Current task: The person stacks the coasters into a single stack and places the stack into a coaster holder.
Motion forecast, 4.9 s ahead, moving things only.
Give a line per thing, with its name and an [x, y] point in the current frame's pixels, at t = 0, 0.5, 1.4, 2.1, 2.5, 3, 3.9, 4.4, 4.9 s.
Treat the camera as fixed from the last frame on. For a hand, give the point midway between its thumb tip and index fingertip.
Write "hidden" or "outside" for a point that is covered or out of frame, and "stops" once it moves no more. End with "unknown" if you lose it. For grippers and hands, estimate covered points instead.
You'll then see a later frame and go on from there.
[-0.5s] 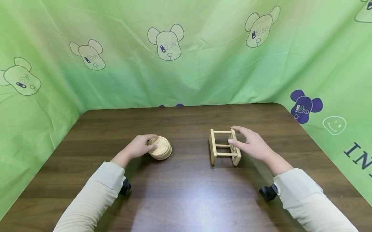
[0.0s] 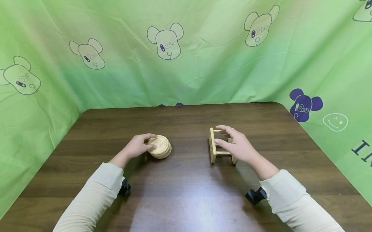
stack of round wooden coasters: [160, 147] [160, 147] [160, 146] [159, 146] [160, 145] [162, 145] [175, 136] [193, 133] [209, 133]
left hand: [167, 142] [167, 143] [167, 143] [167, 143] [166, 143] [168, 142] [179, 134] [196, 131] [212, 130]
right hand: [225, 133] [202, 143] [181, 148] [179, 150] [180, 147] [179, 145] [192, 135] [209, 133] [225, 132]

